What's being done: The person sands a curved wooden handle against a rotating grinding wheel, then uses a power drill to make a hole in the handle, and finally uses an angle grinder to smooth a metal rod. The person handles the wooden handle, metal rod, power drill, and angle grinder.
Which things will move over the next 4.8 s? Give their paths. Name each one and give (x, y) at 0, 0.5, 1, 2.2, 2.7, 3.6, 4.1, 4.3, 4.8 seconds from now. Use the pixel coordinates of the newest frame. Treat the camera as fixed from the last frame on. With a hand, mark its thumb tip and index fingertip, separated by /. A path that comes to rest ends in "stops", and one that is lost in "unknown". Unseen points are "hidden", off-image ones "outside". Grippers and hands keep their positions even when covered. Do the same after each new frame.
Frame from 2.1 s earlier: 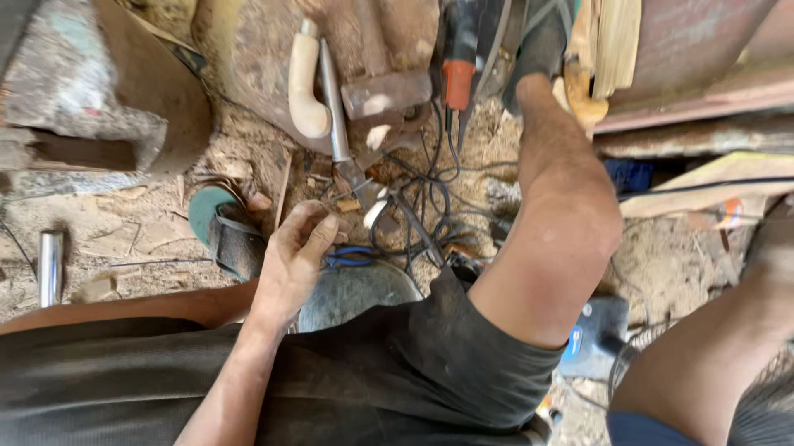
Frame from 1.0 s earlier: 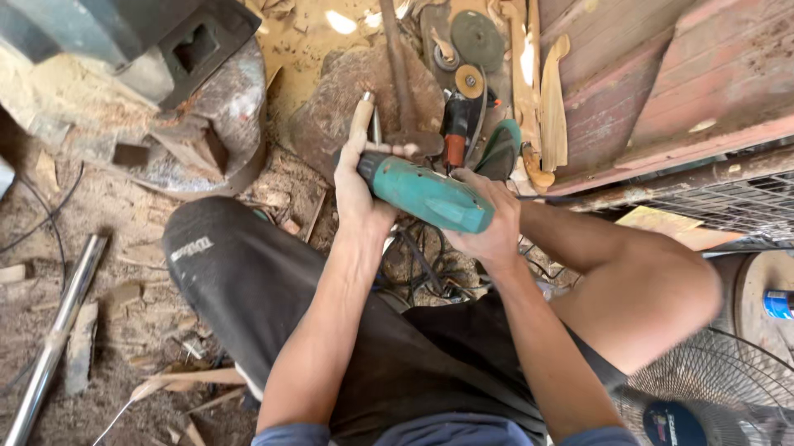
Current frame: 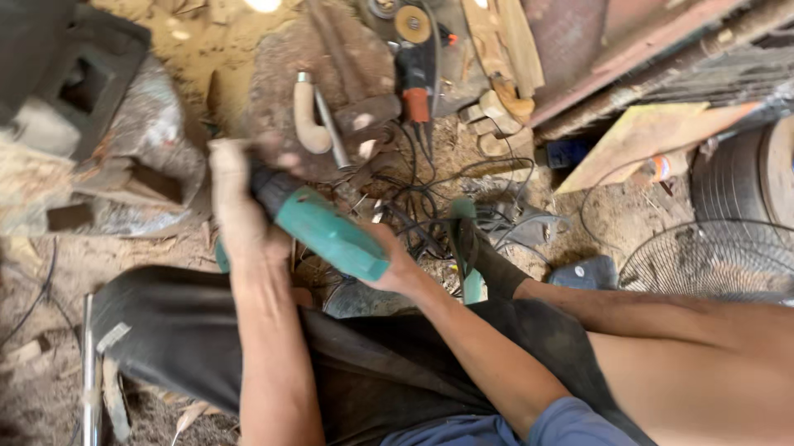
green power drill: (323, 229) (326, 224) (322, 222) (467, 227) (463, 225) (455, 148) (359, 224) (346, 241) (330, 245)
gold drill bit: hidden hidden hidden hidden hidden outside (254, 119) (235, 122) (190, 82)
left hand: (226, 152)/(255, 158) (156, 156)/(187, 156) (291, 143)/(290, 148) (494, 86)/(499, 69) (485, 101)/(488, 81) outside (221, 77)/(219, 67) (198, 77)/(213, 75) (203, 70)/(241, 91)
right hand: (344, 256)/(336, 244) (334, 270)/(325, 227) (347, 240)/(345, 213) (429, 217)/(433, 205) (433, 213)/(438, 199) (453, 176)/(470, 148) (371, 254)/(375, 184) (361, 268)/(356, 202) (351, 255)/(347, 201)

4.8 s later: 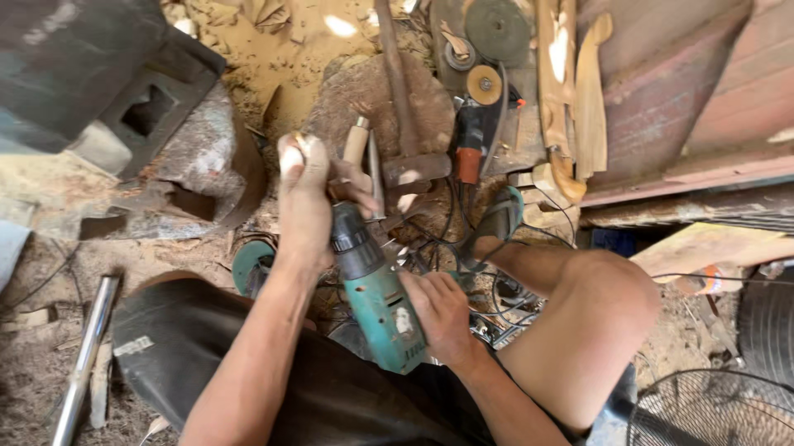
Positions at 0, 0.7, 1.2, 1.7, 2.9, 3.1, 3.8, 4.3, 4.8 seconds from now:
green power drill: (378, 304) (385, 309) (387, 303) (404, 285) (392, 300) (391, 303) (378, 316) stops
gold drill bit: (301, 142) (307, 174) (267, 136) (318, 180) (327, 198) (328, 198) (293, 171) (280, 179) (287, 172)
left hand: (316, 135)/(341, 156) (299, 145)/(316, 146) (292, 135)/(305, 130) (368, 170)/(344, 168) (393, 199)/(383, 194) (394, 199)/(384, 197) (253, 144)/(305, 145) (256, 156)/(310, 156) (281, 154)/(324, 171)
right hand: (393, 315)/(405, 269) (397, 310)/(406, 274) (393, 310)/(412, 272) (414, 284)/(440, 251) (390, 306)/(419, 267) (388, 304)/(417, 268) (385, 318)/(402, 291) (380, 326)/(398, 296) (382, 324)/(397, 295)

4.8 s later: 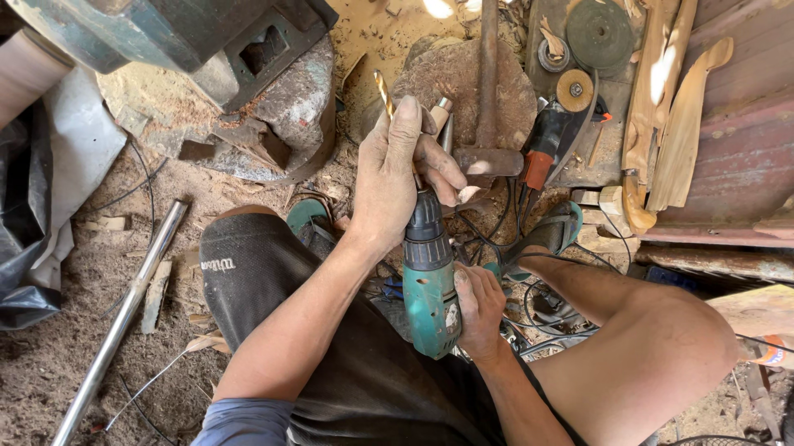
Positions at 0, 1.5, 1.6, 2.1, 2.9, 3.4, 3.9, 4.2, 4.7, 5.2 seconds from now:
green power drill: (432, 292) (452, 292) (460, 302) (433, 283) (451, 271) (434, 352) (427, 370) (425, 372) (415, 367) (414, 370)
gold drill bit: (396, 124) (436, 122) (430, 111) (412, 121) (476, 127) (522, 228) (508, 255) (510, 263) (517, 272) (518, 279)
left hand: (399, 104)/(427, 132) (433, 101)/(463, 145) (413, 96)/(456, 135) (411, 95)/(429, 143) (503, 206)/(497, 202) (497, 311)/(495, 300) (469, 364)/(469, 350) (455, 370)/(467, 360) (475, 365)/(470, 352) (458, 374)/(464, 359)
right hand: (431, 298)/(459, 271) (417, 314)/(420, 278) (397, 332)/(392, 303) (405, 319)/(425, 261) (427, 292)/(477, 253) (480, 289)/(463, 261) (461, 305)/(462, 297) (457, 312)/(456, 303) (463, 313)/(466, 301) (457, 317)/(462, 309)

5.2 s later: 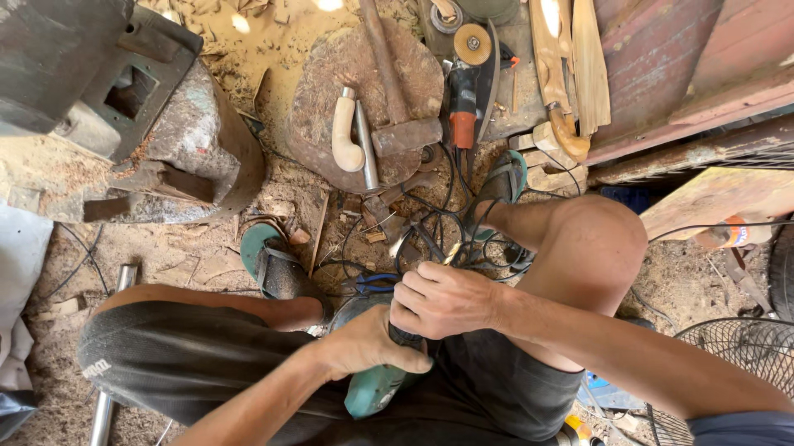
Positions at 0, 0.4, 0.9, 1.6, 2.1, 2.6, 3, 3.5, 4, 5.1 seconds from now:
green power drill: (382, 374) (398, 387) (401, 382) (528, 91) (514, 119) (510, 119) stops
gold drill bit: (453, 253) (468, 259) (443, 250) (505, 112) (531, 55) hidden hidden hidden hidden hidden
black and orange angle grinder: (464, 94) (464, 94) (464, 94) (464, 94) (457, 107) (540, 76) (457, 175) (358, 285) (366, 283) (370, 296)
orange sanding disc: (473, 43) (473, 43) (473, 43) (466, 63) (463, 71) (550, 18) (466, 57) (352, 198) (386, 214) (392, 221)
small metal lock nut: (473, 43) (473, 43) (473, 43) (470, 60) (469, 65) (551, 10) (467, 91) (354, 199) hidden hidden
left hand: (421, 365)/(428, 346) (444, 364)/(439, 358) (440, 346)/(441, 329) (504, 25)/(509, 37) (478, 141)/(445, 112) (545, 124)/(510, 96) (389, 159)/(416, 157) (300, 219)/(351, 207) (334, 237)/(349, 216) (342, 238)/(370, 231)
right hand: (405, 309)/(406, 301) (425, 321)/(432, 306) (415, 309)/(393, 291) (549, 143)/(556, 97) (533, 146)/(541, 121) (540, 71)/(523, 87) (459, 172)/(433, 173) (369, 267)/(379, 281) (381, 190)/(361, 183) (368, 210)/(371, 195)

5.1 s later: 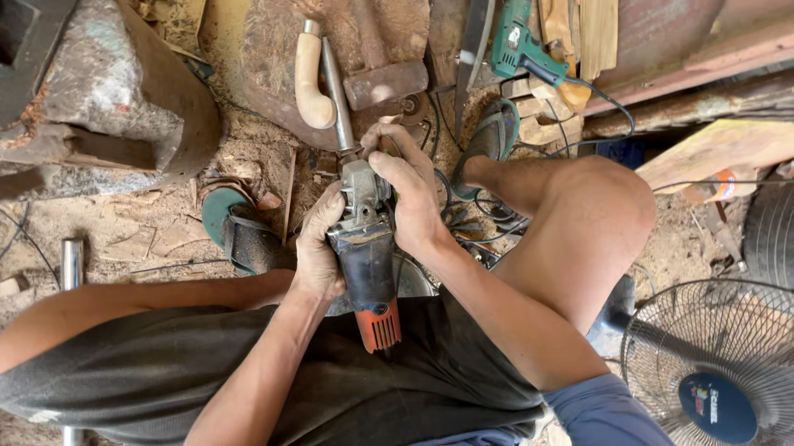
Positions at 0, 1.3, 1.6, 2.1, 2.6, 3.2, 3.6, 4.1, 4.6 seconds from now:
black and orange angle grinder: (367, 260) (352, 251) (357, 250) (359, 254) (374, 260) (373, 262) (358, 253) (339, 208) (490, 87)
orange sanding disc: (390, 173) (376, 157) (378, 161) (376, 165) (391, 181) (391, 183) (418, 147) hidden hidden
small metal lock nut: hidden (385, 153) (385, 151) (384, 166) (399, 178) (416, 186) hidden hidden hidden
left hand: (333, 195)/(366, 185) (304, 173)/(364, 174) (306, 171)/(362, 172) (307, 177)/(366, 182) (334, 192)/(380, 199) (333, 193)/(380, 194) (308, 184)/(350, 186) (275, 139)/(330, 138) (361, 77)/(354, 67)
right hand: (366, 161)/(367, 141) (387, 165)/(383, 143) (384, 168)/(380, 138) (385, 175)/(381, 147) (399, 188)/(398, 169) (410, 165)/(402, 160) (439, 147)/(436, 146) (369, 223)/(364, 207) (465, 115)/(477, 113)

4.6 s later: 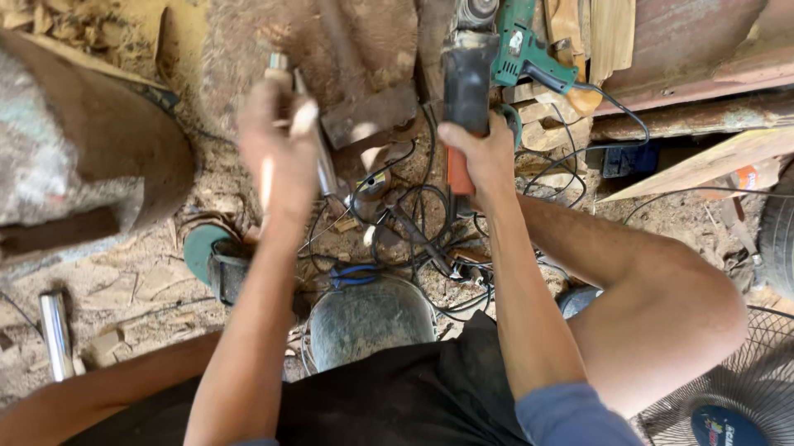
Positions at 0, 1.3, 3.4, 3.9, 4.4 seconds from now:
black and orange angle grinder: (466, 93) (439, 65) stops
small metal lock nut: hidden (459, 76) (725, 82) (748, 87) (764, 95)
curved wooden handle: (278, 84) (251, 200) (371, 194) stops
left hand: (307, 109)/(297, 95) (265, 185)/(237, 155) unknown
right hand: (438, 135)/(454, 125) (438, 85)/(437, 80) (719, 77)/(711, 64) (717, 70)/(715, 51) (687, 72)/(695, 54)

